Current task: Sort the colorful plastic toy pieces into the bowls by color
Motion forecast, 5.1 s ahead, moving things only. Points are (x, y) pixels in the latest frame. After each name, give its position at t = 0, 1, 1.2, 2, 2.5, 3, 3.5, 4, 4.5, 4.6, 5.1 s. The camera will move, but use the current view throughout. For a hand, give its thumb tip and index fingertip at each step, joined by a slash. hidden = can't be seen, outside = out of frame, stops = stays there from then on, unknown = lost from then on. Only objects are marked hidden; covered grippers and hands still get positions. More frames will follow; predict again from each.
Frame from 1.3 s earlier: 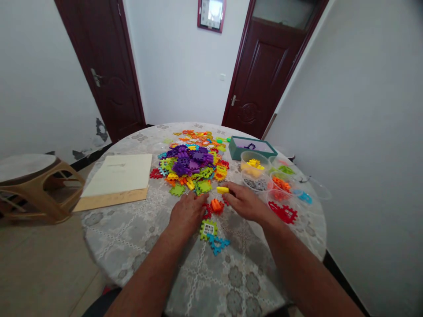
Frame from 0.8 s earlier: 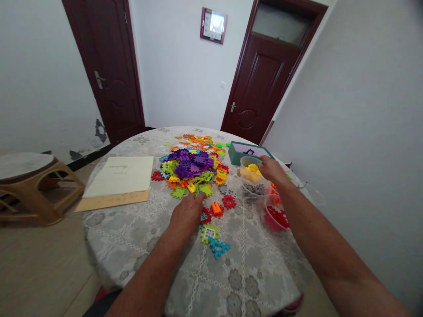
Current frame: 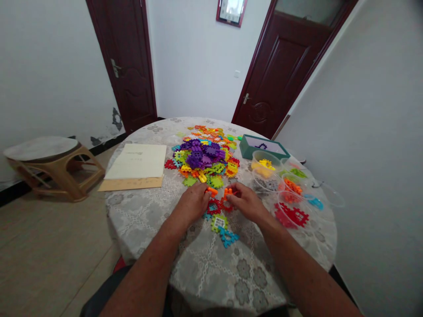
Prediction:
small orange plastic piece: (228, 192) (299, 178) hidden hidden hidden hidden hidden hidden hidden hidden hidden
red square frame piece: (213, 207) (213, 207) (213, 207) (215, 200) (214, 194) (215, 196) (211, 191) (216, 196) (222, 201) stops
red toothed square piece: (241, 195) (241, 195) (241, 195) (239, 195) (241, 193) (227, 202) (213, 192) (219, 197) (227, 202) (229, 204) (229, 205)
left hand: (209, 193)/(210, 196) (193, 203)/(197, 193) (198, 207)/(205, 196) (211, 207)/(214, 198) (212, 197)/(213, 199) (219, 201)/(221, 196) (215, 193)/(213, 183) (221, 204)/(221, 187) (226, 208)/(227, 191) (228, 209)/(229, 191) (230, 211)/(228, 189)
right hand: (227, 196)/(226, 193) (298, 181)/(299, 175) (297, 178)/(297, 172) (239, 201)/(238, 188) (239, 197)/(240, 187) (227, 212)/(224, 192) (234, 200)/(232, 207) (237, 193)/(232, 200) (227, 203)/(225, 197) (228, 204)/(225, 203) (230, 207)/(227, 205)

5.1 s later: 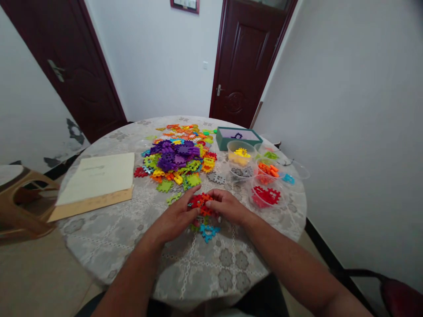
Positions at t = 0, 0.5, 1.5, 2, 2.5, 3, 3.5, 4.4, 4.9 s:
red square frame piece: (200, 203) (266, 181) hidden hidden hidden hidden hidden hidden hidden
red toothed square piece: (202, 203) (268, 181) hidden hidden hidden hidden hidden hidden hidden
orange square frame piece: (206, 205) (270, 179) hidden hidden hidden hidden hidden hidden hidden
blue triangle piece: (208, 232) (208, 232) (207, 234) (211, 219) (196, 200) (200, 195) (218, 178) (227, 173) (221, 177)
blue square piece: (183, 215) (183, 215) (187, 214) (185, 213) (187, 205) (191, 201) (215, 178) (224, 172) (217, 175)
left hand: (204, 209)/(202, 186) (181, 196)/(181, 186) (187, 222)/(194, 206) (182, 221)/(186, 207) (182, 213)/(183, 213) (185, 201)/(188, 204) (194, 201)/(197, 191) (197, 200)/(196, 197) (200, 196)/(197, 190)
right hand: (205, 204)/(204, 203) (271, 181)/(268, 182) (215, 230)/(213, 220) (215, 222)/(216, 223) (197, 204)/(199, 207) (196, 203)/(198, 191) (214, 181)/(217, 186) (223, 175)/(224, 177) (216, 180)/(216, 179)

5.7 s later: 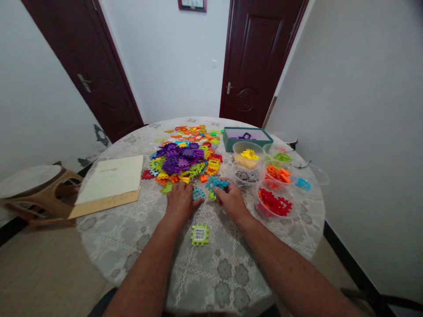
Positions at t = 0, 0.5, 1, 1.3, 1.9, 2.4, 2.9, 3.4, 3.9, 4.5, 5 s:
blue triangle piece: (218, 183) (217, 185) (212, 188) (211, 190) (209, 197) (213, 191) (286, 160) (305, 174) hidden hidden hidden
blue square piece: (213, 183) (212, 186) (209, 190) (208, 192) (207, 200) (210, 193) (282, 160) (303, 178) hidden hidden hidden
light blue square piece: (198, 193) (197, 195) (198, 197) (199, 199) (205, 202) (211, 195) (283, 162) (302, 180) hidden hidden hidden
gray plastic piece: hidden hidden hidden hidden hidden hidden (194, 216) (194, 216) (194, 216) (208, 216) (252, 169)
left hand: (200, 198)/(192, 190) (199, 202)/(193, 192) (198, 205)/(193, 196) (199, 208)/(194, 197) (209, 208)/(202, 199) (191, 198)/(190, 192) (189, 187)/(186, 182) (195, 188)/(193, 179) (198, 188)/(194, 179) (210, 204)/(212, 208) (172, 188)/(172, 191)
right hand: (214, 188)/(215, 183) (215, 189)/(217, 183) (212, 190)/(213, 187) (211, 191)/(212, 189) (208, 197)/(210, 196) (211, 191)/(212, 187) (288, 164)/(289, 155) (309, 174)/(308, 167) (309, 171)/(303, 169) (216, 212)/(210, 212) (252, 170)/(247, 167)

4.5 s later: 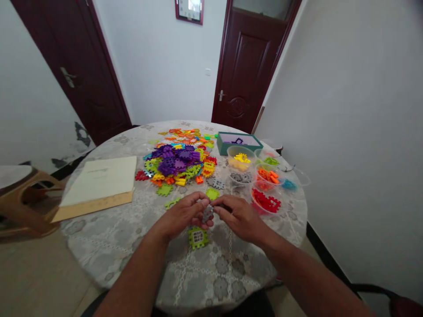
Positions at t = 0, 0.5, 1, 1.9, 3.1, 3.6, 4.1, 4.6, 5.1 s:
gray plastic piece: (208, 213) (246, 170) hidden hidden hidden hidden hidden hidden hidden
gray toothed square piece: (217, 184) (217, 184) (210, 183) (207, 185) (216, 196) (217, 182) (228, 177) hidden hidden
gray plastic piece: hidden (193, 218) (193, 218) (193, 218) (193, 218) (193, 218) (193, 213) (194, 208) (232, 178)
left hand: (210, 201)/(211, 206) (172, 188)/(170, 191) (169, 196)/(169, 197) (174, 208)/(178, 201) (182, 225)/(191, 214) (187, 223)/(192, 217) (187, 220)/(189, 212) (186, 216)/(191, 207) (170, 211)/(172, 198)
right hand: (215, 210)/(209, 210) (246, 171)/(242, 169) (208, 188)/(212, 180) (210, 188)/(210, 190) (220, 201)/(214, 196) (222, 183)/(219, 183) (227, 181)/(221, 176) (198, 204)/(194, 202) (235, 175)/(231, 168)

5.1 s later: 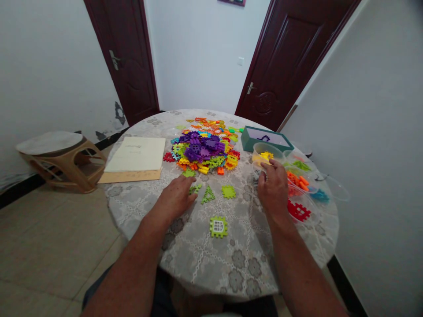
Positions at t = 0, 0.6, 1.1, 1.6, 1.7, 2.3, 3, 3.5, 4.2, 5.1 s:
green square with white window: (219, 226) (219, 226) (219, 226) (219, 226) (219, 226) (219, 226) (219, 226) (218, 219) (216, 186) (305, 158)
lime green square piece: (229, 192) (230, 193) (229, 190) (227, 191) (224, 194) (221, 189) (235, 180) (236, 179) (224, 190) (305, 160)
green triangle piece: (208, 195) (208, 195) (214, 194) (214, 188) (215, 189) (213, 190) (233, 180) (235, 179) (223, 189) (303, 161)
green triangle piece: (196, 188) (199, 191) (204, 191) (210, 192) (210, 194) (211, 190) (233, 181) (234, 180) (222, 191) (303, 161)
left hand: (194, 193)/(196, 182) (196, 199)/(200, 188) (209, 201)/(210, 193) (207, 188)/(207, 192) (209, 188)/(208, 193) (207, 191)/(213, 182) (212, 228)/(218, 208) (213, 227)/(217, 216) (214, 194)/(215, 180) (200, 175)/(196, 174)
right hand: (265, 172)/(261, 163) (233, 194)/(228, 185) (232, 190)/(232, 189) (230, 193)/(228, 189) (227, 195)/(224, 191) (224, 191)/(222, 187) (237, 180)/(237, 177) (238, 179)/(239, 170) (226, 188)/(223, 185) (311, 156)/(311, 152)

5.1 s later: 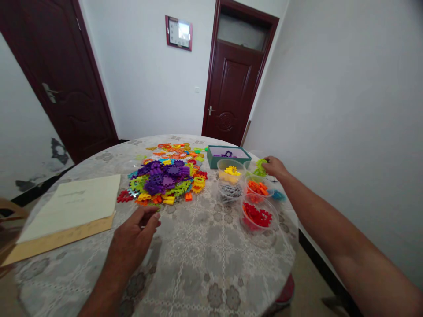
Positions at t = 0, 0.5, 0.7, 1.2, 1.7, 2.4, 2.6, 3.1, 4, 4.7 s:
purple ridged piece: hidden hidden hidden hidden hidden (171, 214) (183, 228) (198, 238) (198, 238) (202, 241)
yellow ridged piece: hidden hidden hidden hidden hidden hidden (172, 235) (177, 236) (186, 239) (176, 234)
red toothed square piece: (124, 196) (124, 196) (124, 196) (124, 196) (131, 209) (141, 227) (144, 232) (149, 234) (149, 234) hidden
left hand: (160, 213)/(158, 212) (152, 213)/(151, 211) (146, 215)/(149, 212) (113, 202)/(113, 194) (155, 187)/(145, 183) (171, 225)/(165, 214) (182, 241)/(177, 228) (196, 250)/(196, 228) (191, 245)/(193, 227) (171, 233)/(177, 225)
right hand: (263, 165)/(263, 161) (263, 164)/(260, 161) (228, 194)/(223, 193) (178, 245)/(171, 250) (180, 242)/(173, 247) (185, 229)/(179, 232) (192, 221)/(185, 224) (201, 213)/(194, 211) (208, 210)/(198, 207) (205, 223)/(201, 218)

